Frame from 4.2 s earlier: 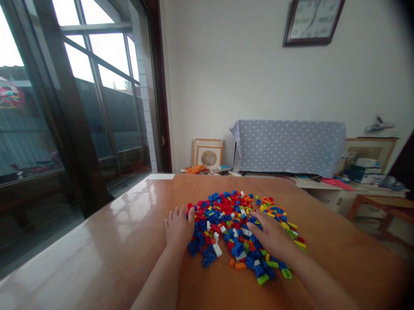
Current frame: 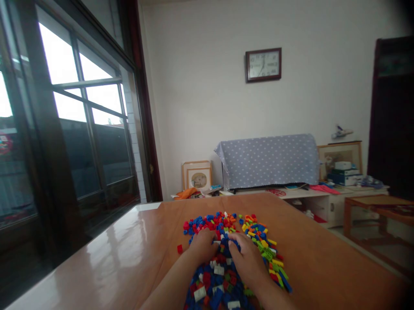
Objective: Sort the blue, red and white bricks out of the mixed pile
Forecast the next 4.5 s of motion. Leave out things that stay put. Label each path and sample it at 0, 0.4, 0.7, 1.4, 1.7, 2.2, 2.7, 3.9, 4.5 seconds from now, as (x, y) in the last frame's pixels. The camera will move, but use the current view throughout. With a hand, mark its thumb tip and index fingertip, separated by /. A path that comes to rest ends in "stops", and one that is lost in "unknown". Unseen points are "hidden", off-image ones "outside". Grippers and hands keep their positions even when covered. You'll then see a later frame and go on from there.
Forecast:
long blue brick: hidden hidden hidden (207, 259) (205, 258) (204, 251) (201, 240) (207, 244) (177, 253)
left hand: (217, 245)/(217, 244) (220, 238)/(219, 244) (220, 230)/(218, 239) (206, 229)/(212, 242) (202, 230)/(208, 240) (206, 234)/(212, 236) (202, 234)/(202, 237) (213, 250)/(209, 242) (203, 241)/(203, 240)
right hand: (233, 242)/(227, 238) (232, 244)/(226, 241) (231, 244)/(226, 241) (228, 247)/(224, 247) (213, 261)/(217, 267) (212, 261)/(213, 265) (221, 247)/(220, 244) (220, 251)/(219, 252) (229, 243)/(229, 238)

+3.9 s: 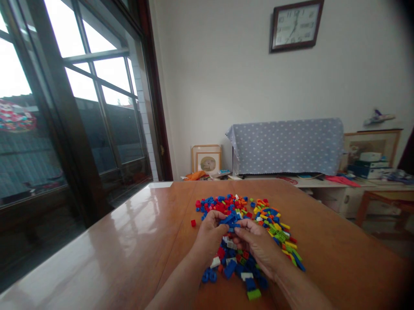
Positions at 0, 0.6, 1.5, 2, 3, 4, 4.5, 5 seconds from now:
long blue brick: (228, 220) (198, 225) (163, 231) (158, 237) stops
long blue brick: hidden hidden hidden (215, 231) (230, 229) (186, 231) (167, 232) (167, 232)
left hand: (228, 227)/(224, 219) (218, 218)/(218, 217) (163, 235)/(163, 230) (217, 239)/(218, 228) (228, 237)/(228, 228) (178, 226)/(178, 230) (197, 228)/(200, 231) (194, 219)/(199, 221)
right hand: (236, 228)/(234, 229) (244, 222)/(243, 217) (245, 224)/(242, 222) (243, 224)/(240, 224) (234, 230)/(230, 223) (242, 224)/(240, 224) (242, 223)/(240, 226) (245, 223)/(242, 224)

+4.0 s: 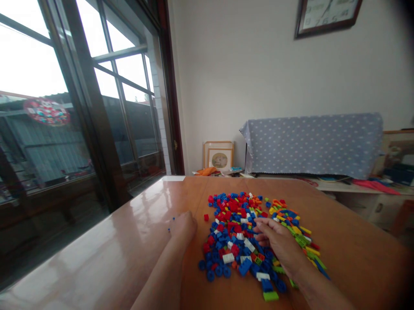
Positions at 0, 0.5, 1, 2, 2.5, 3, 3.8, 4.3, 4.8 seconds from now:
pile of mixed colored bricks: (254, 237) (254, 237) (254, 237) (254, 237) (246, 229) (245, 227) (253, 243) stops
long blue brick: (202, 225) (184, 224) stops
left hand: (192, 218)/(192, 222) (210, 222)/(214, 225) (208, 212)/(212, 215) (196, 207)/(197, 204) (212, 192)/(210, 193) (222, 193)/(224, 194) (240, 209)/(245, 212) (205, 204)/(211, 208) (219, 214)/(222, 217)
right hand: (259, 222)/(255, 222) (259, 222)/(256, 224) (263, 221)/(258, 222) (262, 217)/(259, 215) (238, 189)/(239, 192) (225, 195)/(224, 195) (251, 213)/(245, 213) (274, 216)/(269, 218) (271, 222)/(266, 225)

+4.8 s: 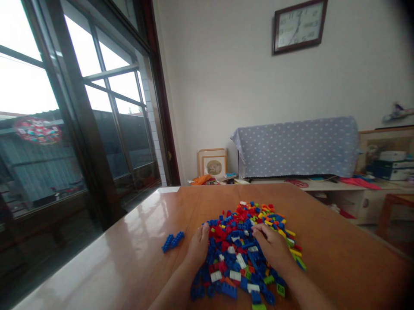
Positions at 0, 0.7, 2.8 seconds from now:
left hand: (209, 225)/(212, 227) (218, 213)/(222, 217) (219, 198)/(222, 206)
right hand: (255, 229)/(253, 232) (276, 216)/(277, 206) (263, 222)/(259, 226)

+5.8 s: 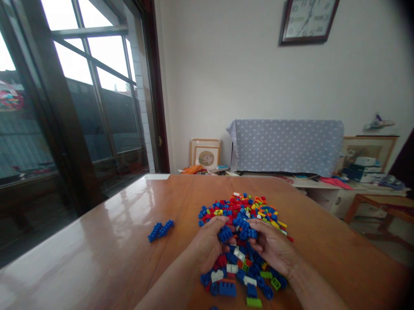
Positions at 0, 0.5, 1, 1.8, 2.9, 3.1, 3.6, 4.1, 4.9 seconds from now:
blue brick: (225, 233) (223, 229) (221, 229) (218, 227) (189, 215) (182, 214) (180, 221) (177, 229) (177, 229)
blue brick: (248, 232) (239, 238) (236, 237) (229, 230) (240, 225) (240, 224) (241, 224) (241, 224) (233, 232)
left hand: (226, 217)/(229, 219) (239, 231)/(231, 228) (232, 225)/(227, 225) (228, 224)/(222, 223) (203, 215)/(202, 215) (193, 215)/(191, 213) (187, 225)/(188, 216) (175, 215)/(178, 212) (229, 234)/(230, 222)
right hand: (251, 225)/(249, 225) (241, 231)/(237, 230) (239, 234)/(236, 235) (232, 238)/(233, 225) (241, 230)/(241, 224) (242, 228)/(243, 222) (244, 227)/(243, 222) (243, 228)/(243, 223) (236, 240)/(233, 233)

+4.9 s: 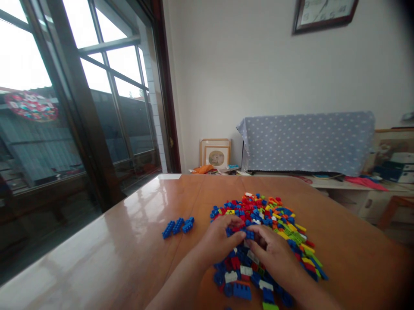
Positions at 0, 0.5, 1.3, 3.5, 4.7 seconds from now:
blue brick: (246, 233) (204, 217) (204, 221) hidden (188, 217)
left hand: (242, 235)/(243, 223) (206, 219)/(203, 218) (204, 223)/(202, 218) (195, 217)/(197, 223) (232, 231)/(238, 226)
right hand: (250, 242)/(246, 234) (252, 237)/(249, 230) (257, 232)/(253, 229) (261, 228)/(258, 228) (260, 233)/(256, 225)

